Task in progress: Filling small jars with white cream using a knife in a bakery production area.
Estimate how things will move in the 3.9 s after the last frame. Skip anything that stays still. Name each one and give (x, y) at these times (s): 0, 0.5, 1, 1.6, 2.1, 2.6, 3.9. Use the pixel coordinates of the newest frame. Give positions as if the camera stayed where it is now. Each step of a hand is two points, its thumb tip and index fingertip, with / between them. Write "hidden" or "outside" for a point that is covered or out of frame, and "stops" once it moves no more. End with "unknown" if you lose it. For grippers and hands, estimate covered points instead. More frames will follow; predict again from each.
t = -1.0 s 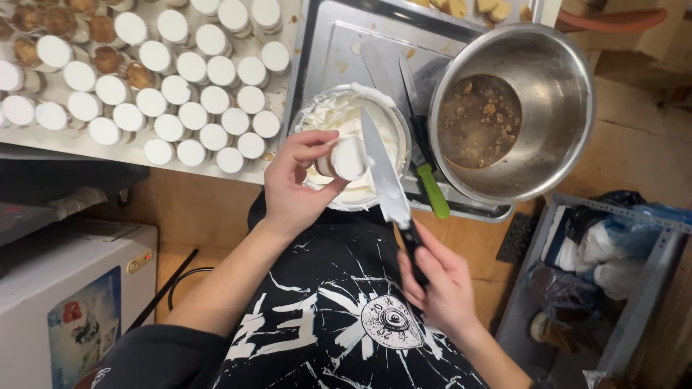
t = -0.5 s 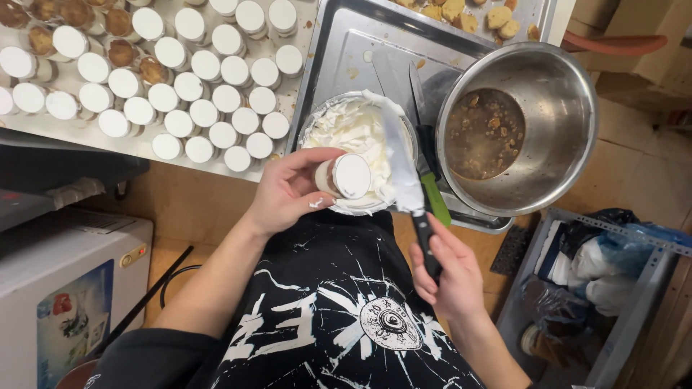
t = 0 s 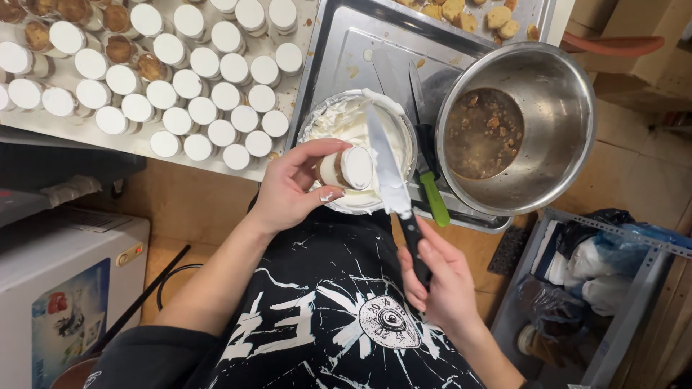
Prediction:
black-handled knife: (397, 198) (395, 194) (394, 197) (383, 162) (337, 153) (336, 139) (403, 179)
small jar topped with white cream: (349, 169) (344, 177) (340, 182) (217, 183) (109, 169) (97, 144) (97, 144)
left hand: (340, 195)/(342, 147) (316, 157)/(339, 160) (322, 152)/(344, 177) (232, 207)/(226, 170) (145, 173)/(106, 161) (44, 126)/(7, 109) (267, 205)/(232, 180)
right hand: (427, 245)/(414, 213) (424, 239)/(412, 210) (429, 243)/(413, 212) (416, 203)/(397, 180) (362, 196)/(349, 172) (351, 196)/(344, 171) (417, 200)/(415, 184)

